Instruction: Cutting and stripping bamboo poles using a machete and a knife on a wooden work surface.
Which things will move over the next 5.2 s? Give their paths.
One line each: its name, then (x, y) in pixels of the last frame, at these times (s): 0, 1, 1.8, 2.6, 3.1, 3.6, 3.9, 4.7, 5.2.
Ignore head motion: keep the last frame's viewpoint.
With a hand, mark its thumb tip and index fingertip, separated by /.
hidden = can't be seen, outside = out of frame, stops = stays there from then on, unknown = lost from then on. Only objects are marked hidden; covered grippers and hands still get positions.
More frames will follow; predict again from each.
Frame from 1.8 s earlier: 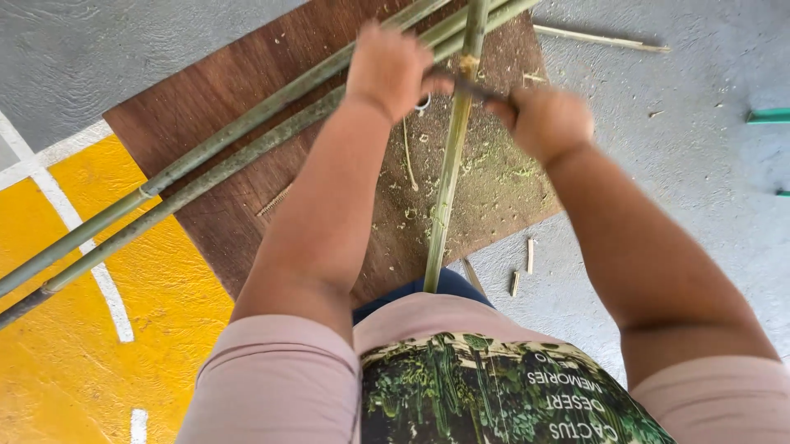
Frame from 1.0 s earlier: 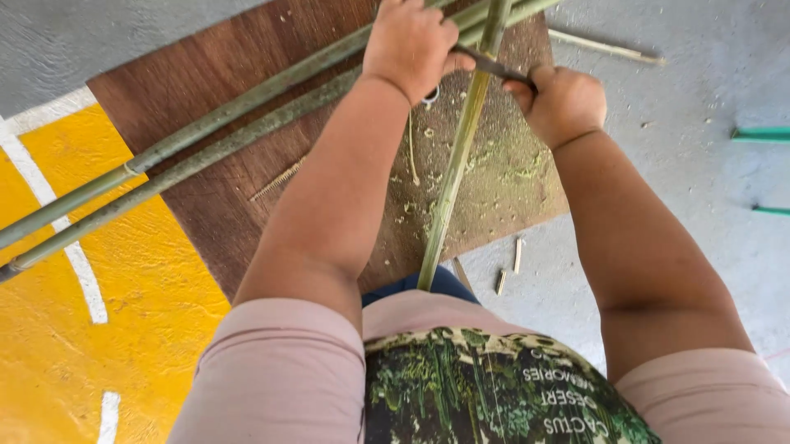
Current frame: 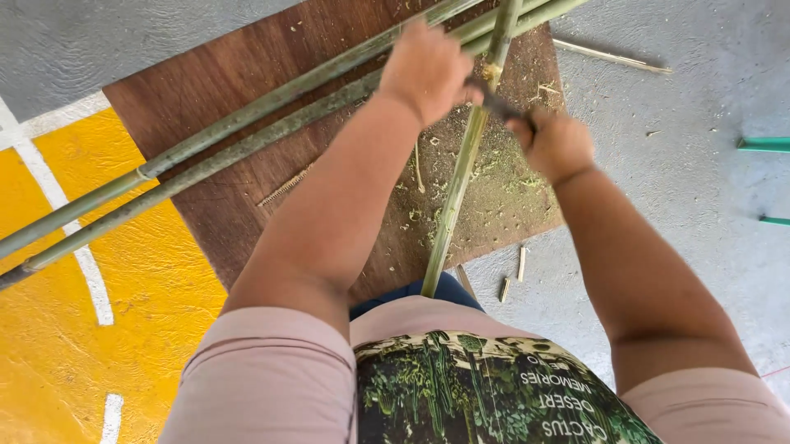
machete: (491, 101) (457, 169) (471, 131) (468, 112) (480, 123) (466, 157) (462, 171) (453, 201) (469, 113)
left hand: (476, 92)/(441, 70) (447, 173)/(415, 157) (465, 143)/(431, 123) (458, 127)/(420, 110) (470, 139)/(437, 118) (454, 165)/(420, 148) (452, 183)/(417, 168) (442, 206)/(412, 186) (438, 142)/(419, 92)
right hand: (510, 116)/(533, 127) (483, 181)/(509, 196) (497, 153)/(523, 166) (491, 145)/(523, 158) (502, 147)/(523, 162) (488, 171)/(514, 184) (486, 188)/(510, 197) (479, 216)/(501, 226) (506, 166)/(524, 175)

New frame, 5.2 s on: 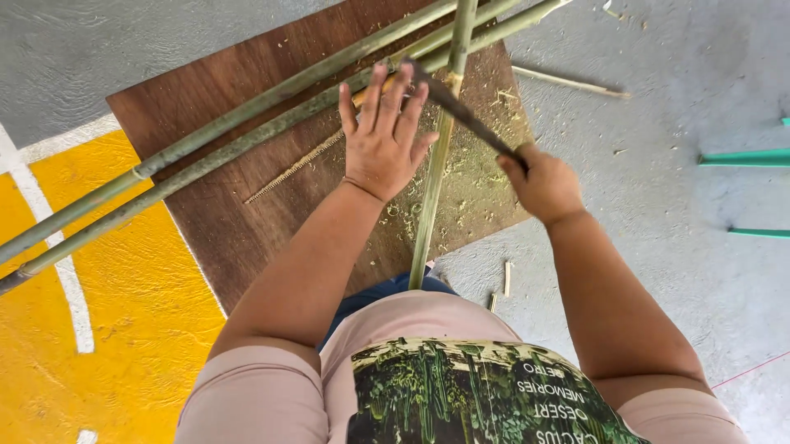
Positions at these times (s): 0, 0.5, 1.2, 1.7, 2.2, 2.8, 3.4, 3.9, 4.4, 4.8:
machete: (464, 115) (518, 100) (462, 67) (467, 100) (454, 100) (454, 90) (457, 96) (450, 97) (447, 105) (462, 88)
scraped pale green bamboo pole: (433, 179) (445, 176) (449, 166) (477, 168) stops
left hand: (437, 135)/(420, 90) (448, 171)/(455, 176) (454, 154)/(434, 133) (466, 99)/(414, 89) (455, 104)/(418, 79) (452, 95)/(409, 68) (456, 101)/(409, 79) (448, 104)/(400, 84) (444, 116)/(394, 102) (453, 95)/(412, 78)
right hand: (499, 161)/(516, 171) (528, 154)/(525, 170) (499, 114)/(511, 128) (481, 122)/(508, 136) (471, 121)/(496, 139) (464, 118)/(494, 133) (463, 117)/(477, 132) (460, 119)/(478, 134) (453, 133)/(466, 146) (473, 117)/(498, 130)

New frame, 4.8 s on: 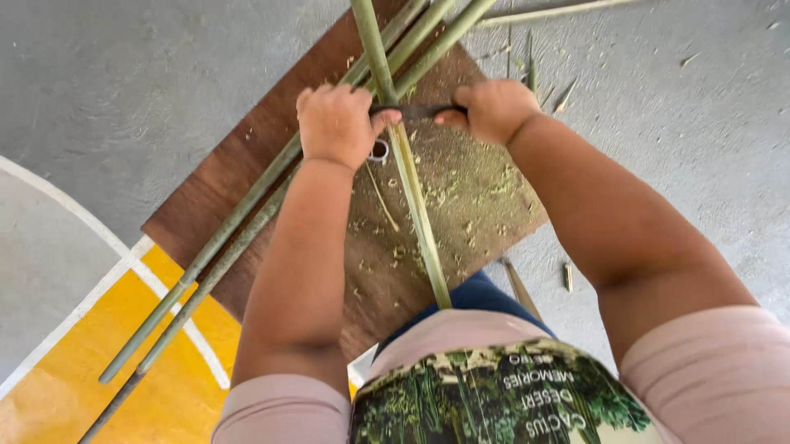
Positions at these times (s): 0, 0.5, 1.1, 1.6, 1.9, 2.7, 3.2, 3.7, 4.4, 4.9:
machete: (412, 111) (403, 111) (392, 119) (394, 138) (395, 158) (409, 198) (402, 162) (399, 148) (406, 163) (414, 174)
left hand: (400, 126)/(360, 128) (381, 121)/(358, 118) (366, 129)/(343, 128) (371, 144)/(351, 144) (371, 160)/(348, 158) (382, 203)/(357, 206) (382, 163)/(351, 165) (380, 155)/(354, 152) (383, 168)/(355, 167) (396, 180)/(368, 177)
right hand: (436, 131)/(474, 126) (437, 123)/(474, 114) (425, 128)/(460, 118) (424, 153)/(461, 150) (426, 163)/(463, 155) (434, 201)/(468, 198) (431, 168)/(468, 165) (428, 159)/(466, 155) (434, 173)/(472, 172) (442, 181)/(473, 182)

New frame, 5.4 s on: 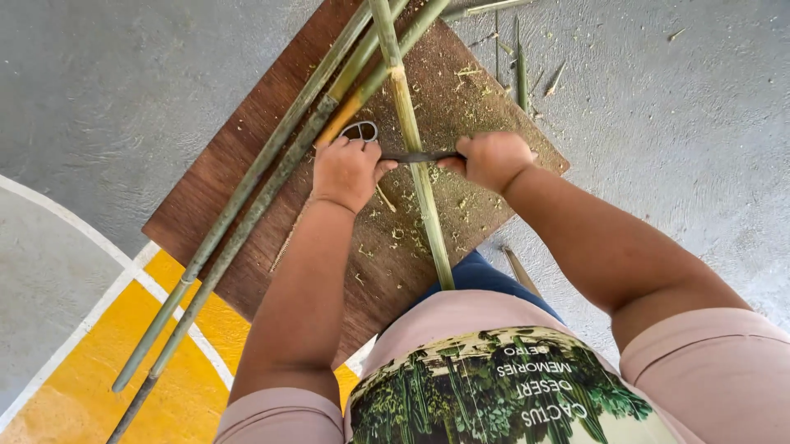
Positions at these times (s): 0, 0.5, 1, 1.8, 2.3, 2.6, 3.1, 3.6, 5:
machete: (415, 157) (418, 173) (412, 166) (427, 192) (469, 163) (509, 136) (559, 137) (598, 144) (388, 104)
scraped pale green bamboo pole: (422, 180) (422, 180) (422, 180) (422, 180) (422, 180) (380, 205) (425, 209) (434, 83) (328, 175)
left hand: (395, 160)/(365, 161) (400, 180)/(371, 183) (393, 178)/(362, 180) (408, 197)/(380, 199) (390, 216)/(350, 200) (420, 203)/(413, 203) (448, 197)/(449, 197) outside/(455, 1) (175, 209)/(214, 209)
right hand: (441, 166)/(478, 164) (444, 186)/(480, 180) (436, 175)/(472, 172) (453, 199)/(484, 197) (503, 191)/(513, 190) (521, 177)/(526, 181) (558, 179)/(560, 186) (592, 181)/(592, 188) (419, 121)/(436, 110)

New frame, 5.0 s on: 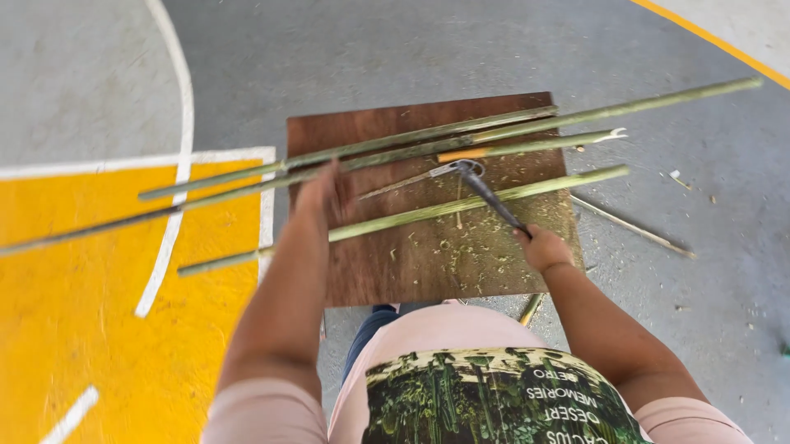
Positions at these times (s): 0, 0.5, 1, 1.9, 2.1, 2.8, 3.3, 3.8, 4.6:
machete: (497, 207) (496, 212) (495, 217) (612, 260) (636, 267) (539, 225) (379, 191) (382, 231) (442, 217)
scraped pale green bamboo pole: (413, 216) (413, 216) (413, 216) (386, 159) (301, 27) (260, 184) (338, 248) (342, 278) (325, 306)
right hand: (512, 231)/(523, 234) (509, 236)/(521, 237) (516, 250)/(524, 253) (604, 292)/(599, 297) (623, 295)/(617, 305) (543, 264)/(538, 273) (420, 254)/(422, 247) (413, 274)/(418, 274) (438, 278)/(445, 278)

